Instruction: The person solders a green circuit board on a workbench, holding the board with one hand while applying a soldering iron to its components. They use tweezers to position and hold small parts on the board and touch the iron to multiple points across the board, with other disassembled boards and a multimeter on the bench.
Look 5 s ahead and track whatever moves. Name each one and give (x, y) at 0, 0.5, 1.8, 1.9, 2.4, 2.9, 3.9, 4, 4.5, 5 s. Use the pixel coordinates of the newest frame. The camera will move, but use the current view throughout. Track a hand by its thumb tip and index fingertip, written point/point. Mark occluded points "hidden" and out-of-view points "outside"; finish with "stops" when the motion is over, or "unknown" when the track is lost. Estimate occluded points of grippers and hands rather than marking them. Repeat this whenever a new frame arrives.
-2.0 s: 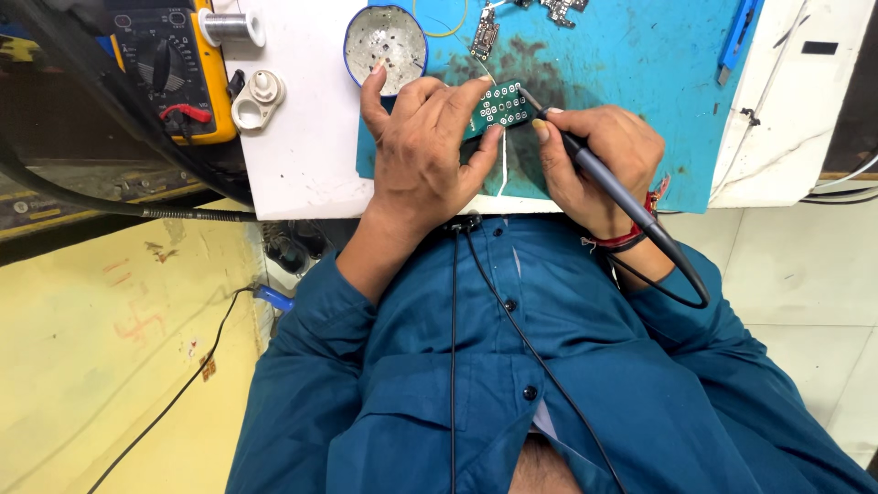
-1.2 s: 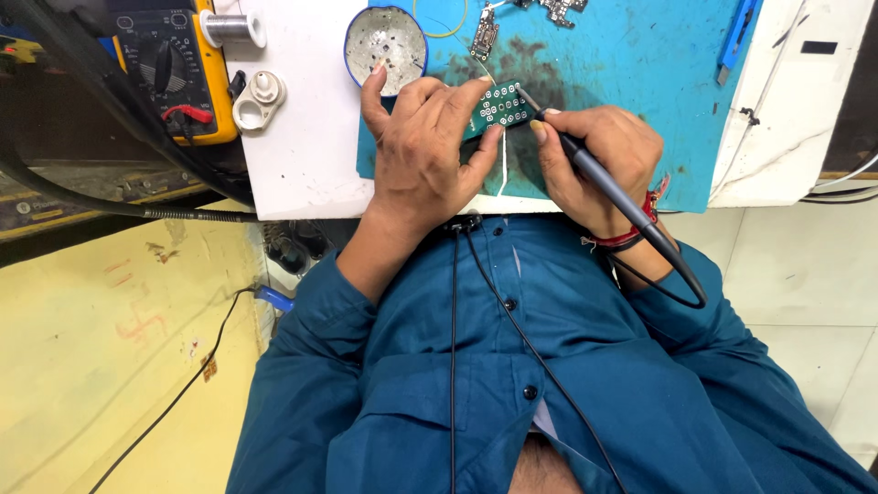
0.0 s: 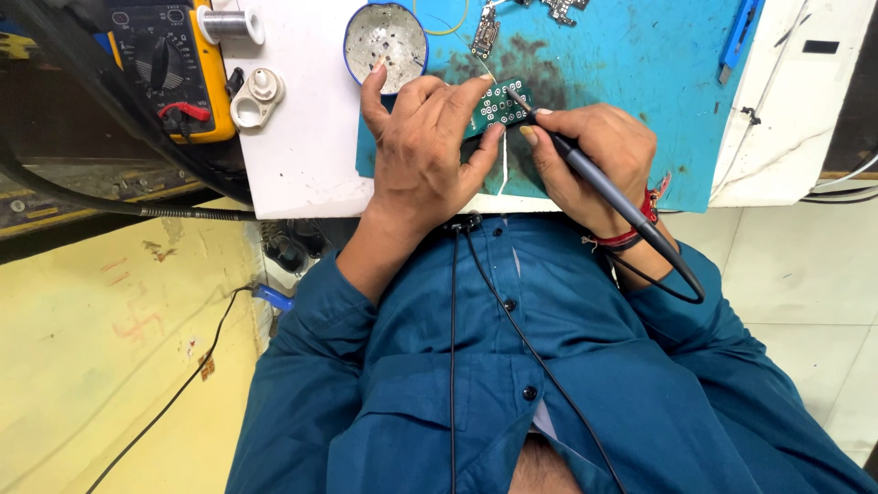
green circuit board: (495, 107) (495, 104) (486, 120) (486, 119) (482, 120) (477, 123) (472, 136) (472, 138) (471, 151) (503, 131)
soldering iron: (591, 173) (591, 170) (583, 187) (583, 186) (574, 190) (568, 191) (562, 206) (560, 208) (559, 216) (608, 190)
left hand: (501, 127)/(485, 75) (500, 123)/(484, 73) (491, 137)/(475, 88) (491, 137)/(475, 88) (488, 139)/(471, 91) (483, 141)/(466, 91) (480, 154)/(463, 106) (479, 156)/(461, 109) (479, 167)/(461, 121) (500, 156)/(478, 111)
right hand: (528, 130)/(544, 119) (526, 128)/(542, 114) (520, 145)/(536, 135) (519, 146)/(535, 133) (511, 150)/(525, 135) (504, 152)/(517, 137) (500, 169)/(512, 152) (499, 171)/(510, 152) (500, 178)/(513, 162) (551, 151)/(569, 136)

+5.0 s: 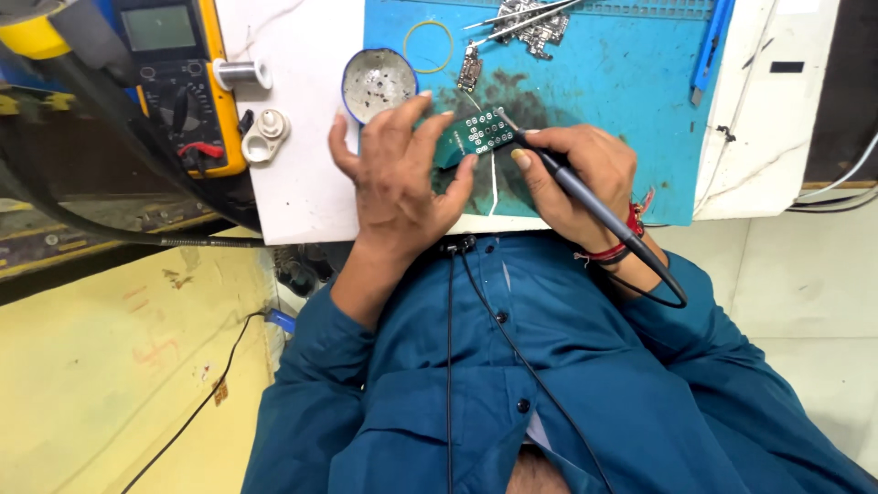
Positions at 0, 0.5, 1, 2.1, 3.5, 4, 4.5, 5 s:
soldering iron: (576, 188) (553, 186) stops
right hand: (520, 152)/(536, 137) (495, 152)/(506, 139) (494, 151)/(504, 138) (495, 152)/(506, 137) (492, 153)/(501, 133) stops

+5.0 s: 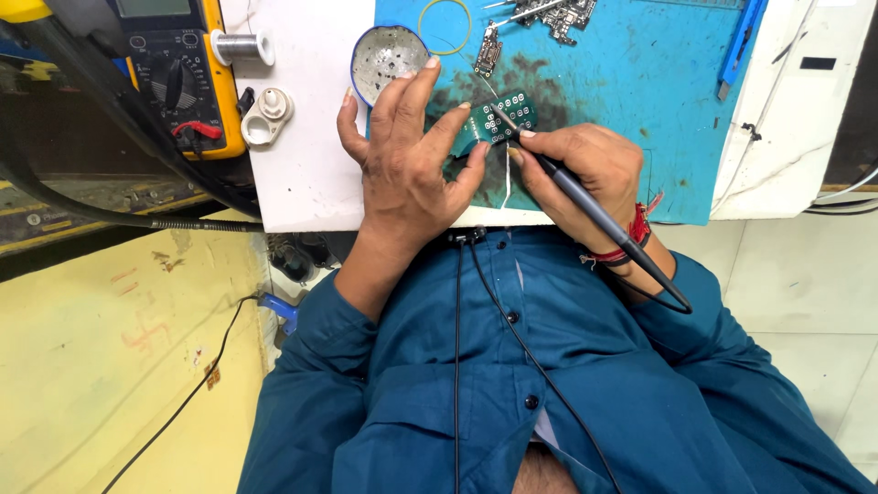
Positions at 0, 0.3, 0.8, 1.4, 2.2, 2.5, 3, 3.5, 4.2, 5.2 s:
right hand: (516, 155)/(527, 136) (521, 155)/(531, 138) (515, 155)/(527, 136) (517, 158)/(526, 138) (520, 152)/(531, 135) (520, 149)/(531, 132) (527, 138)/(547, 122) (517, 149)/(535, 132) stops

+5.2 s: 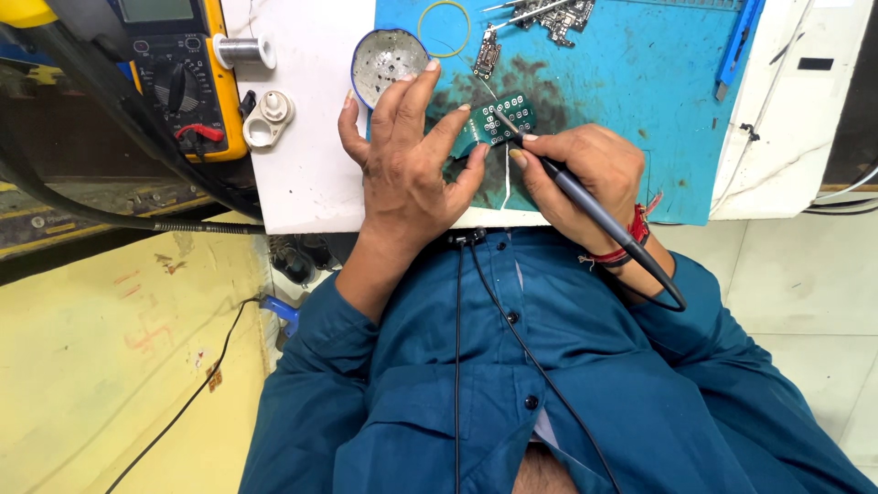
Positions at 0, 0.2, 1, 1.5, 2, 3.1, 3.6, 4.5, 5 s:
green circuit board: (487, 123) (488, 124) (487, 122) (487, 124) (486, 123) (488, 123) (495, 126) (505, 123) (510, 121)
soldering iron: (575, 191) (575, 192) (572, 193) (572, 193) (570, 194) (578, 181) (594, 67) (579, 51) (656, 120)
left hand: (484, 149)/(463, 115) (484, 150)/(464, 116) (484, 151)/(464, 115) (484, 151)/(463, 115) (484, 150)/(464, 114) (484, 149)/(463, 111) (482, 158)/(465, 113) (490, 151)/(475, 103) (495, 152)/(478, 95)
right hand: (516, 157)/(532, 140) (517, 156)/(531, 141) (512, 160)/(525, 142) (513, 160)/(524, 144) (508, 161)/(520, 141) (525, 147)/(536, 130) (544, 32)/(523, 15) (528, 22)/outside (603, 93)/(595, 80)

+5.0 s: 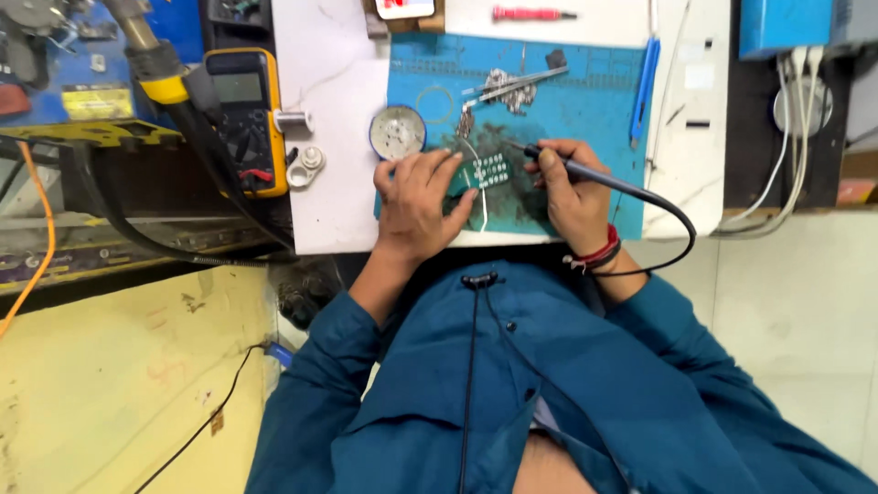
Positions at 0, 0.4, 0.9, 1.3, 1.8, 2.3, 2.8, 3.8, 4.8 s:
green circuit board: (480, 173) (486, 158) (485, 151) (485, 153) (485, 153) (484, 153) stops
soldering iron: (583, 170) (582, 174) (575, 179) (571, 180) (572, 182) (572, 183) (570, 183) (570, 174) (566, 190)
left hand: (471, 195)/(457, 155) (484, 179)/(476, 143) (487, 172)/(471, 136) (485, 171)/(472, 137) (485, 171)/(472, 138) (485, 171)/(472, 139) (485, 171)/(470, 139) (482, 175)/(473, 125) (482, 169)/(465, 115)
right hand: (544, 153)/(539, 144) (542, 153)/(541, 149) (534, 152)/(538, 148) (528, 155)/(532, 150) (528, 156)/(533, 151) (527, 156)/(533, 151) (528, 155)/(532, 150) (536, 147)/(548, 131) (523, 165)/(527, 166)

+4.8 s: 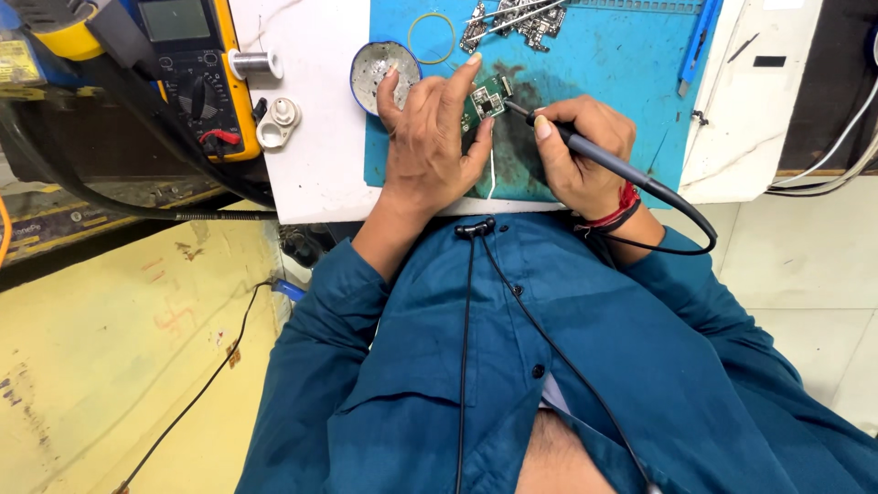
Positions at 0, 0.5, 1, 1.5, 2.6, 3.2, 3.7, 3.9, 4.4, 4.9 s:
green circuit board: (484, 102) (484, 101) (484, 101) (497, 109) (475, 81) (474, 80) (474, 79) (474, 80) (486, 87) (488, 87)
soldering iron: (591, 151) (587, 151) (584, 153) (540, 149) (578, 160) (573, 160) (572, 156) (570, 155) (594, 153) (604, 150)
left hand: (490, 120)/(469, 54) (489, 120)/(478, 60) (490, 120)/(478, 61) (484, 124)/(497, 83) (481, 117)/(474, 102) (481, 116)/(474, 103) (481, 116)/(473, 101) (494, 124)/(468, 85) (487, 125)/(490, 95) (511, 127)/(486, 101)
right hand: (540, 118)/(545, 119) (538, 118)/(543, 115) (533, 117)/(540, 110) (517, 128)/(515, 87) (520, 130)/(529, 117) (519, 132)/(527, 118) (520, 126)/(530, 110) (524, 121)/(536, 96) (551, 120)/(553, 108) (564, 115)/(563, 103)

